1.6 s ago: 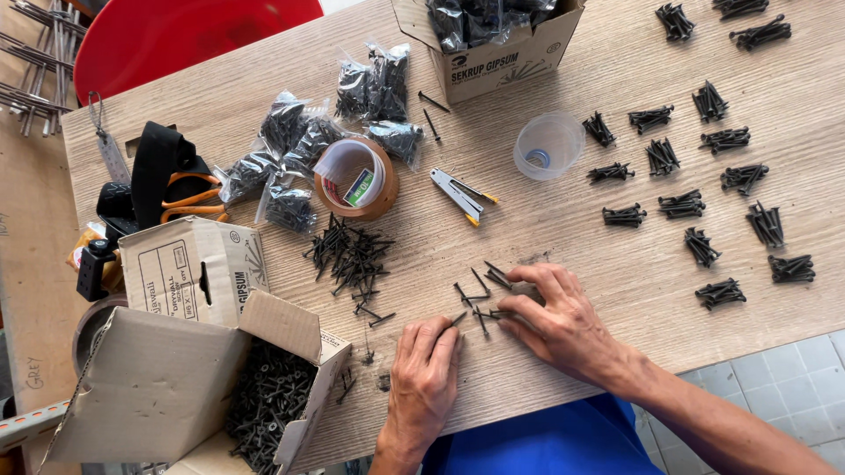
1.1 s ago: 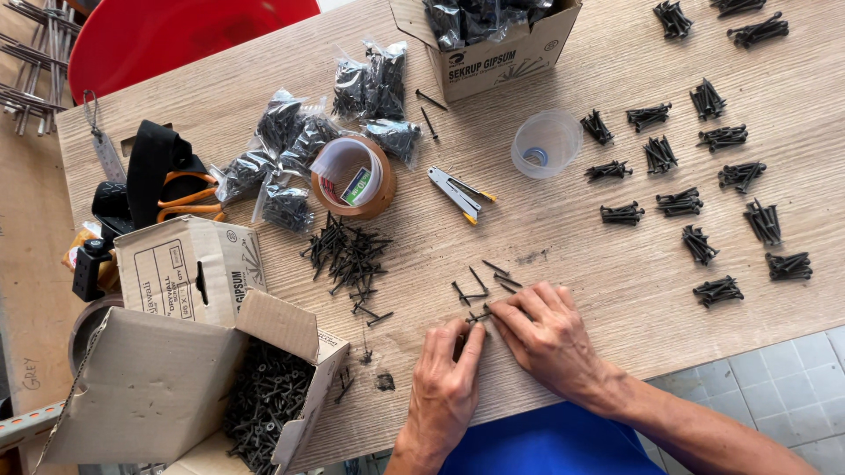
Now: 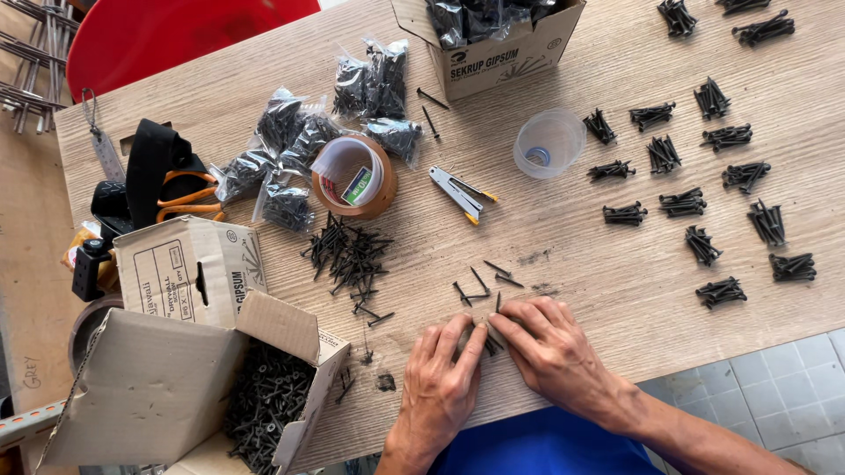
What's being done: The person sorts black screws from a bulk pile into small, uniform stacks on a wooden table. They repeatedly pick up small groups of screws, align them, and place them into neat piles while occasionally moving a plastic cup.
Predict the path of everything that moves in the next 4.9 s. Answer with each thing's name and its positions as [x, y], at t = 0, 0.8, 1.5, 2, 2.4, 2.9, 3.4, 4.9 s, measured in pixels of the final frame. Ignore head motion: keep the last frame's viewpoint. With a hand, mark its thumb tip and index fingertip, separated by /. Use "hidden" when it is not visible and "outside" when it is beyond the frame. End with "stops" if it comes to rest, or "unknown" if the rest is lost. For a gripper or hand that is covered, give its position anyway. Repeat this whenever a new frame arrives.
left hand: [473, 348]/[484, 324] [470, 349]/[480, 326] [473, 348]/[473, 320] [469, 341]/[454, 309] [470, 331]/[455, 299] [482, 336]/[474, 302] [451, 340]/[442, 314] [483, 343]/[464, 305]
right hand: [503, 334]/[491, 318] [516, 278]/[493, 256] [468, 289]/[479, 283] [509, 283]/[504, 259] [496, 274]/[491, 248] [486, 279]/[478, 261] [457, 292]/[469, 259] [455, 283]/[454, 271]

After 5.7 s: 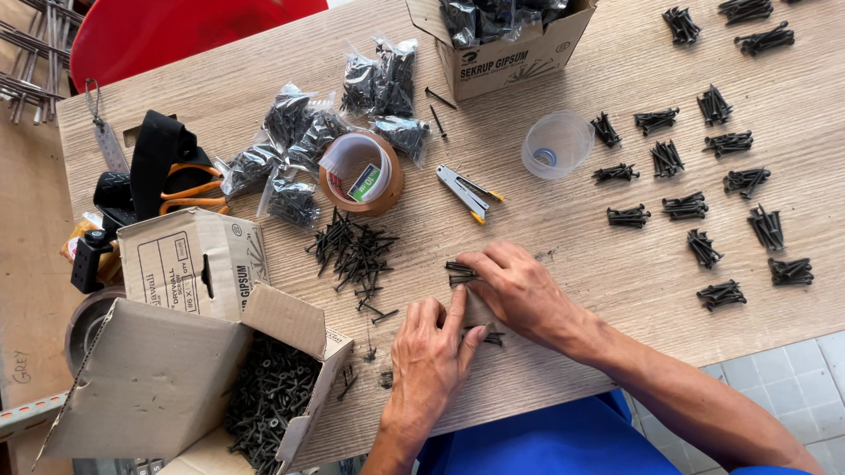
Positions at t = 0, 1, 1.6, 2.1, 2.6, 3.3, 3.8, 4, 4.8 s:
bunch of black screws: [488, 336] [481, 332] [644, 259] stops
left hand: [485, 327]/[459, 287] [480, 341]/[478, 317] [538, 342]/[529, 305] [529, 343]/[517, 306] [436, 314]/[431, 309] [384, 324]/[366, 309] [378, 325]/[336, 295] [379, 321]/[337, 290] [383, 317]/[341, 291]
right hand: [470, 282]/[460, 259] [491, 333]/[479, 318] [639, 272]/[650, 249] [629, 273]/[659, 241] [542, 314]/[544, 307] [536, 309]/[536, 302] stops

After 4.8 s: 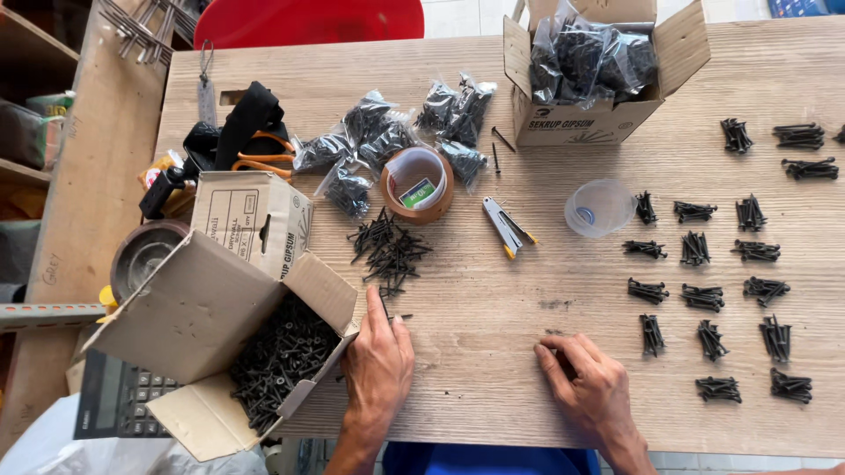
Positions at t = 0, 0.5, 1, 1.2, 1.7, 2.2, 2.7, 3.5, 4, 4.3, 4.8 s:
left hand: [400, 320]/[369, 284] [415, 311]/[395, 275] [419, 310]/[397, 280] [420, 309]/[396, 279] [420, 309]/[394, 278] [430, 306]/[392, 274] [414, 308]/[391, 271] [464, 327]/[475, 301] [509, 355]/[507, 326] [454, 341]/[448, 313] [457, 348]/[460, 331]
right hand: [540, 351]/[541, 344] [528, 337]/[534, 315] [517, 334]/[522, 301] [516, 335]/[523, 301] [515, 335]/[523, 303] [501, 335]/[510, 297] [414, 278]/[401, 265] [529, 312]/[525, 294] [550, 345]/[545, 332] [532, 342]/[511, 326] [532, 351]/[512, 343]

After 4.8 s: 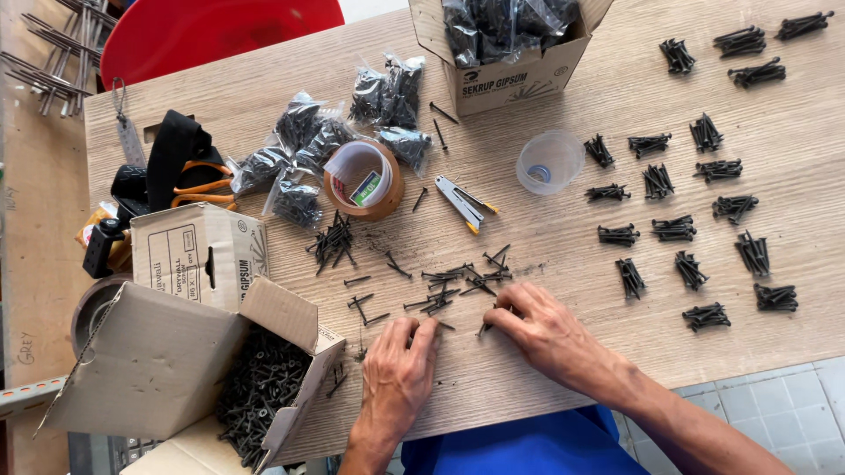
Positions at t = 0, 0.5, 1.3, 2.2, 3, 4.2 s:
left hand: [434, 335]/[434, 318] [466, 340]/[466, 328] [484, 342]/[478, 338] [463, 353]/[481, 340] [460, 359]/[477, 348] [467, 356]/[478, 347]
right hand: [510, 321]/[489, 317] [490, 349]/[484, 334] [508, 287]/[520, 287] [477, 327]/[490, 319] [486, 320]/[481, 316] [517, 303]/[513, 289]

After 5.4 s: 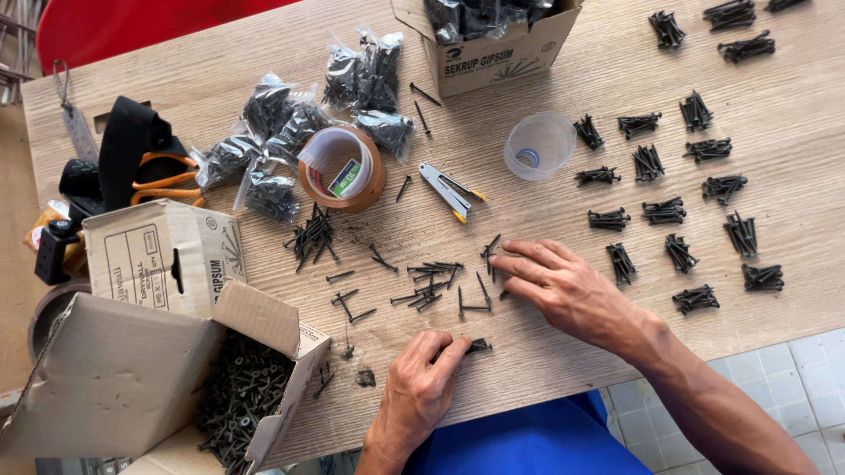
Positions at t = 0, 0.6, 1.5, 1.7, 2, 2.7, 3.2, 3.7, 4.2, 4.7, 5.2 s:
bunch of black screws: [477, 346] [477, 347] [477, 354] [476, 364] [479, 372] [491, 349] [619, 316] [621, 316] [641, 311] stops
left hand: [461, 350]/[467, 341] [448, 350]/[466, 342] [455, 353]/[467, 346] [458, 365]/[467, 359] [460, 368]/[474, 367] [483, 362]/[494, 344] [604, 340]/[630, 318] [611, 336]/[630, 318] [535, 311]/[541, 295] [451, 311]/[459, 297] [430, 320]/[441, 297]
right hand: [526, 288]/[506, 284] [537, 279]/[507, 279] [512, 340]/[497, 332] [500, 342]/[484, 331] [493, 338]/[484, 329] [510, 358]/[495, 346] [655, 320]/[634, 302] [646, 323]/[640, 294] [554, 304]/[554, 272] [512, 262]/[497, 245] [503, 322]/[486, 314]

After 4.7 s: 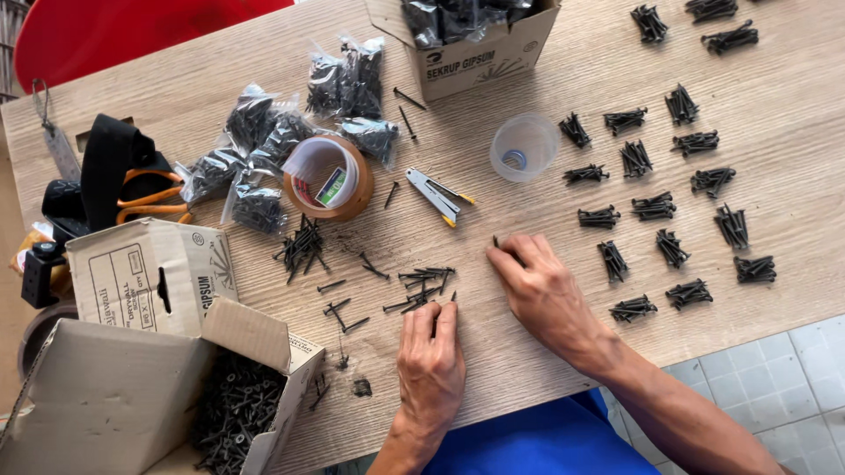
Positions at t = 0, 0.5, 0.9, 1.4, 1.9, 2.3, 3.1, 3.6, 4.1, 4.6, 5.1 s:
left hand: [445, 317]/[452, 303] [424, 327]/[434, 304] [447, 336]/[456, 314] [442, 334]/[455, 322] [444, 326]/[459, 295] [457, 330]/[455, 301] [444, 341]/[462, 336] [442, 341]/[459, 337] [444, 341]/[461, 338] [454, 339]/[454, 315] [458, 341]/[462, 314]
right hand: [504, 265]/[489, 248] [497, 325]/[481, 318] [471, 299]/[464, 292] [481, 282]/[478, 281] [480, 306]/[465, 284] [474, 281]/[477, 274] [423, 270]/[429, 275] [428, 271]/[414, 271] [430, 258]/[424, 258] [468, 300]/[459, 287] [484, 330]/[467, 318]

